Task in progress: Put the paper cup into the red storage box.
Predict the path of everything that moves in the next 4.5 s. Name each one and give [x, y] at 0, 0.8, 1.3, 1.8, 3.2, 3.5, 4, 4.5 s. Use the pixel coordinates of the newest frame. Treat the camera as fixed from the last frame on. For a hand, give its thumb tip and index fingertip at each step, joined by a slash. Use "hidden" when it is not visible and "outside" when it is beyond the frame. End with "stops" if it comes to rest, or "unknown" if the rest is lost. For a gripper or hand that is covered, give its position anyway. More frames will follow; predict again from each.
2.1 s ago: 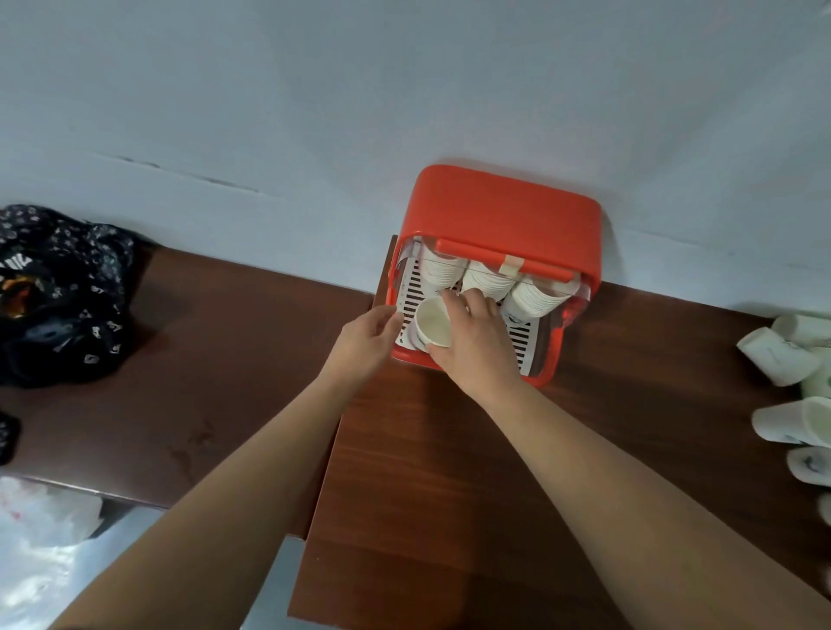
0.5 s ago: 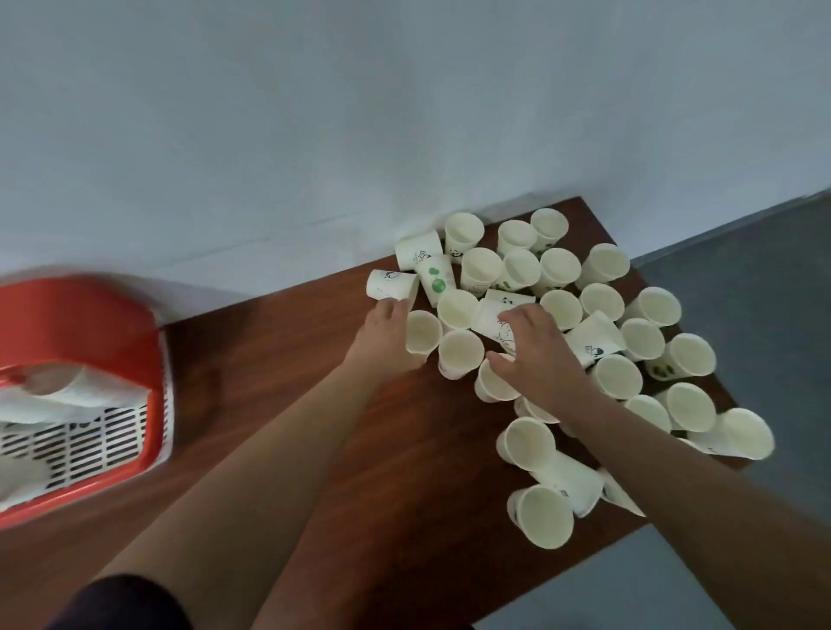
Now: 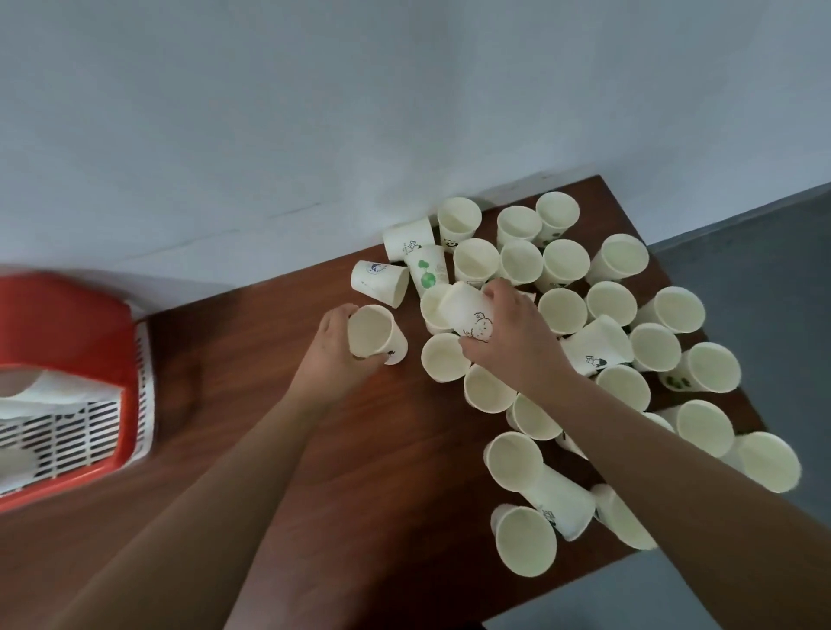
white paper cup with small print: [377, 334] outside outside hidden hidden hidden hidden hidden
paper cup with cartoon drawing: [470, 313] [89, 440] [7, 446] outside [11, 448] stops
paper cup with black print: [513, 461] [513, 461] [513, 461] [513, 461] [513, 461] [513, 461] [514, 461] [458, 447]
paper cup with black print: [523, 539] [523, 539] [523, 539] [523, 539] [523, 539] [523, 539] [516, 526] [497, 498]
left hand: [385, 356]/[359, 309] outside outside outside [166, 481]/[174, 459] [368, 458]/[373, 425] [487, 492]/[505, 441] [451, 462]/[444, 462]
right hand: [464, 342]/[484, 298] [40, 459]/[73, 416] outside outside [308, 443]/[338, 406] [501, 477]/[533, 443] [493, 576]/[532, 516] [485, 532]/[522, 471]

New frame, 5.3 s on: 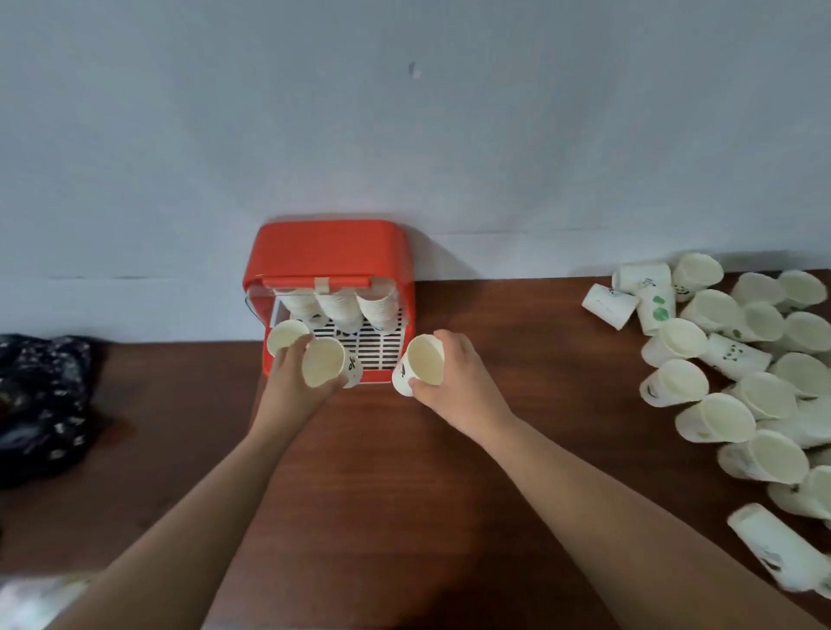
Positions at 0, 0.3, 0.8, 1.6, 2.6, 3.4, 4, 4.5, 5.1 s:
paper cup with black print: [330, 364] [307, 329] [278, 341] hidden hidden hidden hidden hidden hidden
paper cup with black print: [419, 364] [396, 347] [361, 337] [317, 349] [278, 356] [278, 356] [278, 356] hidden hidden
paper cup with blue print: [609, 305] [609, 305] [609, 305] [609, 305] [609, 305] [615, 316] [506, 307] [268, 319] [288, 341]
white paper cup: [675, 342] [675, 342] [675, 342] [675, 342] [675, 342] [659, 337] [549, 314] [360, 341] [329, 311]
left hand: [346, 379]/[312, 337] [324, 339]/[290, 311] [291, 352]/[261, 323] [280, 354]/[277, 329] [514, 357]/[513, 346] [603, 329]/[612, 297] [527, 317]/[494, 275] [284, 328]/[249, 301] [292, 363]/[280, 319]
right hand: [410, 382]/[431, 334] [375, 359]/[398, 311] [330, 341]/[352, 295] [287, 362]/[298, 319] [620, 365]/[644, 340] [659, 348]/[681, 316] [553, 316]/[571, 277] [337, 346]/[354, 306] [292, 325]/[322, 282]

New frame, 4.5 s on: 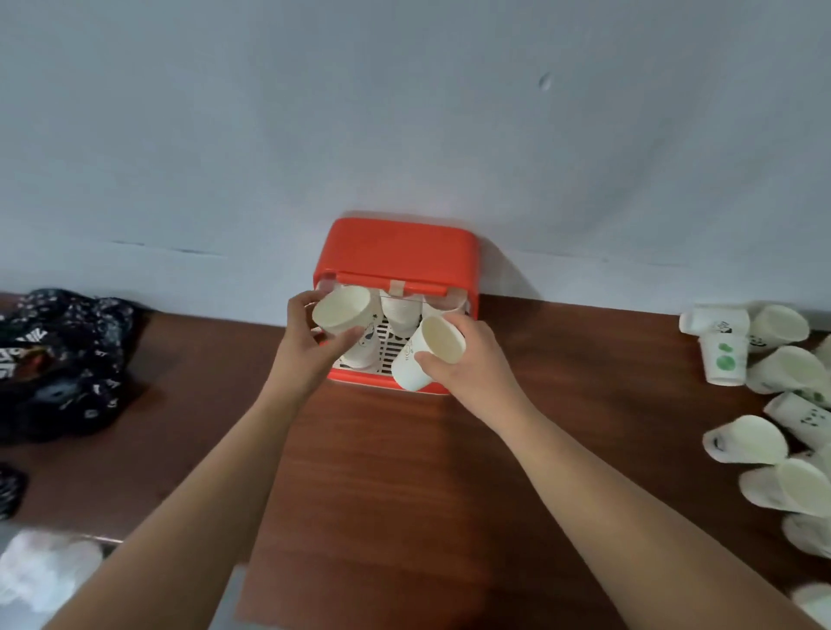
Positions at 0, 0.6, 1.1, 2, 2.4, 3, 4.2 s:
paper cup with blue print: [347, 320] [351, 340] hidden hidden hidden hidden hidden
white paper cup: [428, 352] [396, 316] [362, 340] [333, 347] [333, 347] hidden hidden
paper cup with dark curved print: [745, 440] [745, 440] [745, 440] [745, 440] [745, 440] [729, 434] [391, 339]
paper cup with yellow print: [786, 487] [786, 487] [786, 487] [786, 487] [786, 487] [785, 491] [526, 367]
left hand: [363, 331]/[328, 298] [353, 364]/[344, 317] [336, 339]/[341, 323] [491, 403]/[487, 403] [732, 414]/[717, 371] [755, 447]/[740, 408] [408, 337]/[388, 310]
right hand: [417, 357]/[435, 317] [367, 328]/[401, 288] [345, 358]/[357, 310] [586, 406]/[598, 383] [812, 433]/[826, 409] [815, 510]/[821, 450] [534, 385]/[551, 324]

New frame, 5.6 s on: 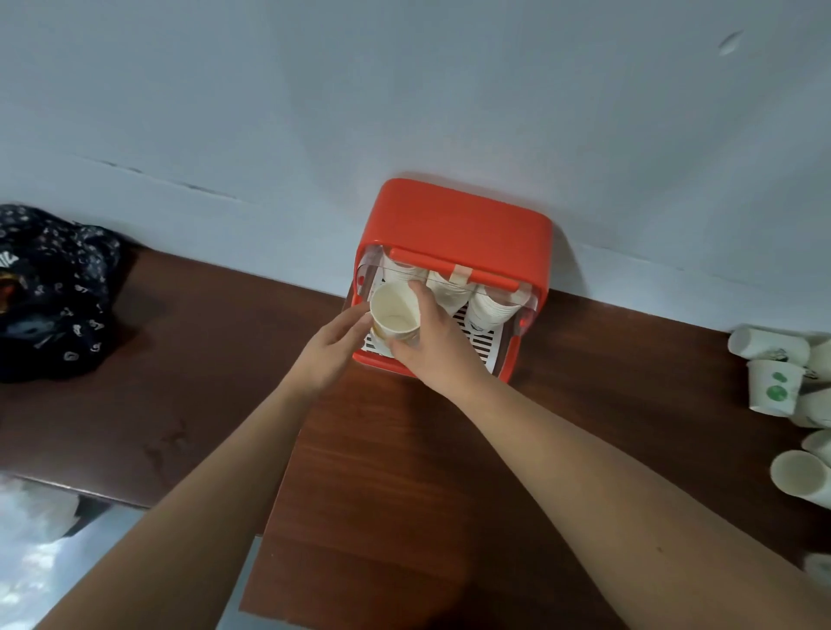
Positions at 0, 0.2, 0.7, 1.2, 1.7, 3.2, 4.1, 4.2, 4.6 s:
white paper cup with small print: outside outside outside outside outside outside [405, 345] [382, 315] [392, 313]
white paper cup with dark print: outside outside outside outside outside outside [619, 443] [574, 420] [498, 384]
left hand: [374, 312]/[383, 301] [378, 313]/[381, 297] [372, 322]/[369, 292] [401, 404]/[400, 400] [769, 557]/[754, 530] outside [442, 377]/[384, 311] [414, 342]/[359, 278] [405, 339]/[380, 282]
right hand: [383, 338]/[407, 280] [378, 341]/[406, 286] [373, 343]/[400, 288] [528, 413]/[540, 378] outside outside [581, 440]/[612, 379] [542, 417]/[574, 357] [482, 384]/[510, 336]

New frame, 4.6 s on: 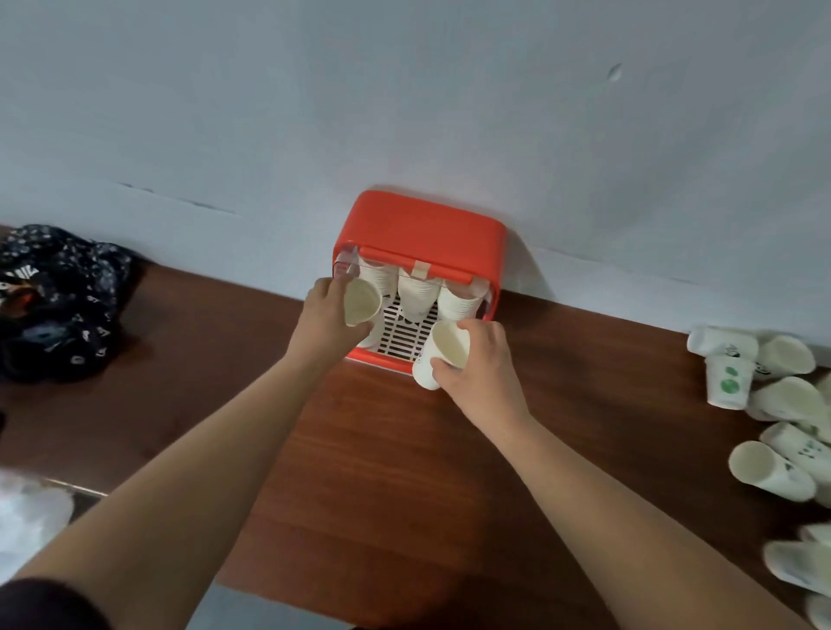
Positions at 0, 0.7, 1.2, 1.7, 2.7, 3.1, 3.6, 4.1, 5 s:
white paper cup with dark print: [441, 353] [418, 330] [421, 339] [415, 339] [476, 372] [476, 372] [476, 372] [476, 372] hidden
white paper cup: [821, 564] [821, 564] [821, 564] [821, 564] [821, 564] [825, 569] [809, 545] [650, 435] [424, 341]
white paper cup: outside outside outside outside outside outside outside [763, 501] [509, 358]
left hand: [371, 326]/[350, 276] [358, 352]/[340, 333] [408, 345]/[407, 328] [391, 347]/[400, 340] [825, 614]/[807, 567] outside outside [697, 472]/[660, 413] [438, 364]/[412, 317]
right hand: [435, 361]/[460, 319] [411, 343]/[434, 307] [417, 364]/[430, 322] [412, 360]/[427, 325] outside outside outside [801, 511]/[808, 482] [503, 363]/[532, 332]

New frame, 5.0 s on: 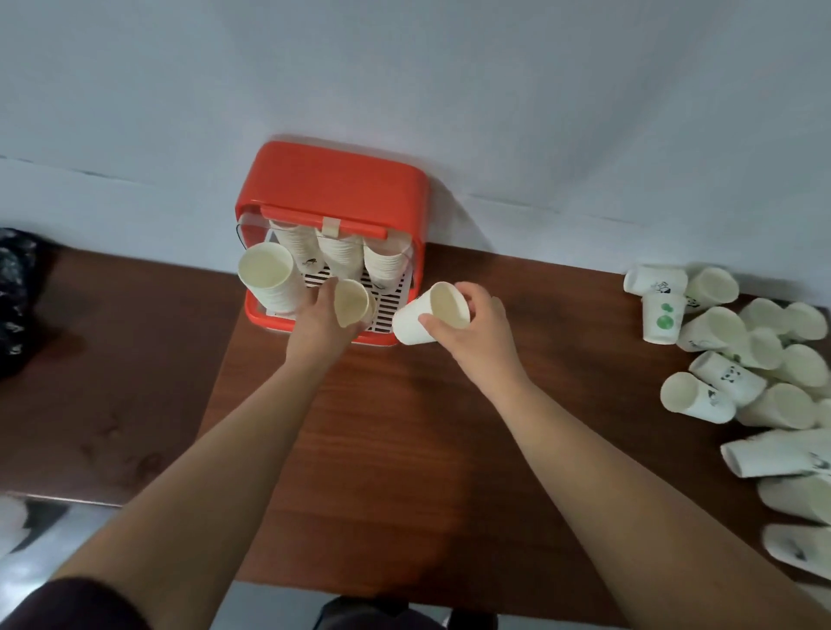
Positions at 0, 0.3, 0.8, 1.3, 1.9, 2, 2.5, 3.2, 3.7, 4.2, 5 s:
white paper cup: [431, 313] [388, 287] [366, 305] [364, 307] [364, 307] [364, 307] [364, 307] [364, 307] [364, 307] hidden hidden
paper cup with dark print: outside outside outside outside outside outside outside [827, 555] [785, 478] [460, 329] [367, 303]
paper cup with black print: outside outside outside outside outside outside outside outside outside [597, 361] [413, 283]
left hand: [365, 327]/[334, 280] [352, 335]/[344, 281] [348, 311]/[349, 287] [355, 315]/[343, 299] [745, 472]/[736, 459] [795, 516]/[785, 502] outside outside [815, 509]/[802, 500] [487, 365]/[452, 293] [376, 329]/[351, 278]
right hand: [421, 319]/[451, 284] [377, 304]/[404, 264] [361, 329]/[374, 285] [438, 337]/[459, 302] outside outside outside outside outside [591, 385]/[628, 323] [399, 304]/[431, 254]

